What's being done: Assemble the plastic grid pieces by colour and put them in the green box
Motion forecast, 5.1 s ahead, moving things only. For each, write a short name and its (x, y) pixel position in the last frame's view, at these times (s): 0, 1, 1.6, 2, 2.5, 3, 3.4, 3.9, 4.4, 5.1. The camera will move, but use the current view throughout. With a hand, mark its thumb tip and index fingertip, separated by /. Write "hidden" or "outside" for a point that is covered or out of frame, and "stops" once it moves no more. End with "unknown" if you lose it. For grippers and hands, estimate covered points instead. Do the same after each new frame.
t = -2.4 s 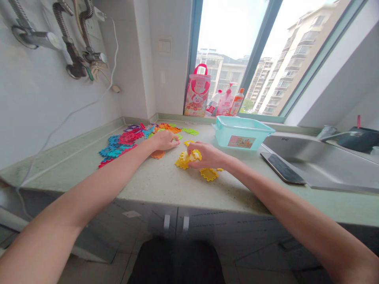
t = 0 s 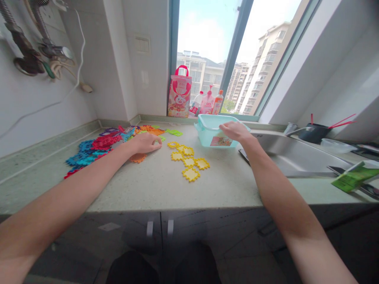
yellow grid piece: (185, 150) (185, 150) (185, 150) (185, 150) (184, 149) (182, 153) (183, 150) (184, 147) (185, 145) (176, 149)
left hand: (161, 146)/(160, 146) (160, 146)/(160, 146) (160, 147)/(160, 146) (160, 146)/(160, 146) (160, 147)/(160, 146) (170, 149)/(172, 145) (171, 150)/(173, 148) (169, 150)/(172, 150) (170, 153)/(171, 146) (173, 156)/(173, 150)
right hand: (221, 127)/(222, 134) (217, 123)/(221, 132) (210, 124)/(206, 120) (187, 153)/(186, 149) (186, 152)/(182, 148) (179, 160)/(175, 156) (179, 157)/(177, 153) (179, 148)/(183, 146) (185, 149)/(183, 145) (179, 155)/(174, 150)

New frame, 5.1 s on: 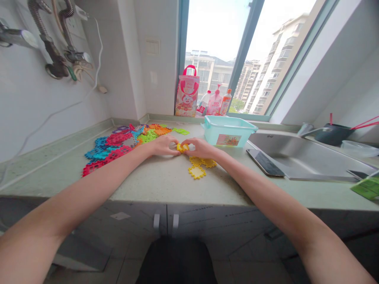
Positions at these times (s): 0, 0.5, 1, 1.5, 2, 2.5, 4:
yellow grid piece: (182, 148) (182, 148) (182, 142) (187, 134) (232, 119) (227, 125) hidden
left hand: (179, 154)/(180, 148) (177, 153)/(179, 147) (177, 147)/(180, 139) (178, 146)/(180, 135) (177, 149)/(180, 142) (176, 150)/(179, 144) (192, 165)/(197, 163)
right hand: (185, 152)/(180, 148) (184, 154)/(180, 147) (184, 149)/(180, 141) (189, 140)/(186, 134) (231, 121)/(232, 118) (230, 126)/(232, 133) (204, 134)/(205, 137)

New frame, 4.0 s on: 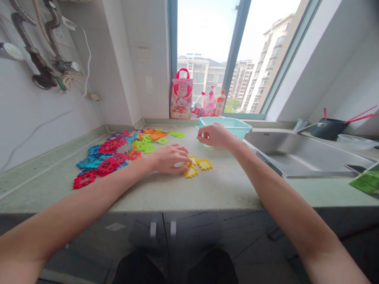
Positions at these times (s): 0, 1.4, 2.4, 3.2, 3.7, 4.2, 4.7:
yellow grid piece: (204, 165) (192, 156) (185, 159) (187, 153) stops
yellow grid piece: (190, 172) (190, 172) (181, 162) hidden hidden hidden hidden
yellow grid piece: (192, 161) (179, 149) (179, 150) hidden hidden hidden hidden
left hand: (187, 169)/(193, 167) (178, 161)/(180, 154) (173, 152)/(177, 151) (180, 161)/(180, 151) (185, 157)/(182, 154) (182, 158)/(183, 154) (181, 158)/(181, 153)
right hand: (199, 137)/(200, 139) (195, 162)/(192, 154) (189, 166)/(183, 161) (190, 157)/(185, 152) (192, 158)/(186, 152) (189, 158)/(183, 154) (191, 159)/(191, 154)

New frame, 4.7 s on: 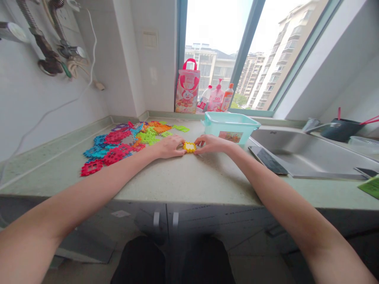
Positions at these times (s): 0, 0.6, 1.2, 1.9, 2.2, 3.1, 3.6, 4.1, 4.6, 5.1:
yellow grid piece: (189, 147) (189, 147) (189, 147) (234, 108) (234, 116) hidden hidden hidden hidden hidden
left hand: (185, 152)/(185, 147) (185, 152)/(185, 146) (184, 152)/(186, 147) (184, 154)/(182, 143) (184, 154)/(182, 144) (184, 154)/(183, 143) (184, 154)/(183, 144) (184, 155)/(184, 144) (148, 128)/(148, 127) (146, 140)/(146, 132)
right hand: (195, 153)/(195, 148) (194, 153)/(192, 148) (193, 153)/(192, 149) (230, 116)/(237, 111) (231, 121)/(237, 124) (230, 121)/(236, 128) (230, 122)/(236, 127) unknown

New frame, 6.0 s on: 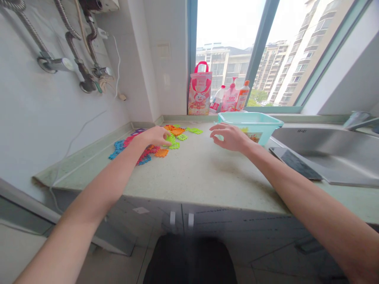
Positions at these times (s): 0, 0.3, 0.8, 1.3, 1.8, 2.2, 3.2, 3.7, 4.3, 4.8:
bunch of lime green grid pieces: (172, 142) (172, 142) (172, 142) (176, 143) (182, 148) (182, 148) (182, 148) (182, 148) (194, 157) (197, 155)
left hand: (172, 146)/(170, 142) (169, 134)/(169, 132) (161, 138)/(157, 136) (168, 144)/(166, 146) (169, 135)/(172, 130) (168, 131)/(170, 132) (165, 139)/(173, 137) (167, 142)/(175, 142) (174, 141)/(181, 138) (178, 142)/(188, 136)
right hand: (215, 138)/(210, 140) (215, 139)/(210, 141) (215, 140)/(210, 141) (215, 140)/(211, 142) (215, 141)/(211, 142) (215, 141)/(211, 143) (213, 143)/(211, 145) (214, 143)/(211, 145) (194, 164)/(190, 148) (195, 166)/(190, 147)

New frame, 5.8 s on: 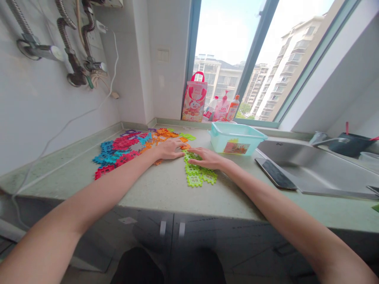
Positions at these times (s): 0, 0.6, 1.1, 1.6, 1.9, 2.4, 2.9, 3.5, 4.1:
lime green grid piece: (188, 136) (188, 136) (188, 136) (188, 136) (188, 136) hidden hidden (190, 137) (197, 143)
lime green grid piece: hidden hidden hidden hidden hidden (174, 131) (176, 133) (183, 130) (184, 143)
orange grid piece: (184, 146) (179, 145) (175, 146) hidden hidden hidden hidden hidden hidden
left hand: (184, 154)/(187, 148) (184, 148)/(174, 149) (179, 146)/(175, 138) (180, 148)/(175, 141) (180, 149)/(174, 143) (181, 148)/(173, 144) (180, 148)/(172, 143) (180, 147)/(174, 138) (178, 148)/(182, 140)
right hand: (188, 162)/(185, 152) (193, 157)/(192, 156) (188, 151)/(189, 144) (176, 136)/(175, 140) (172, 127)/(171, 125) (174, 133)/(173, 130) (174, 134)/(176, 133) (185, 132)/(186, 132) (196, 144)/(201, 148)

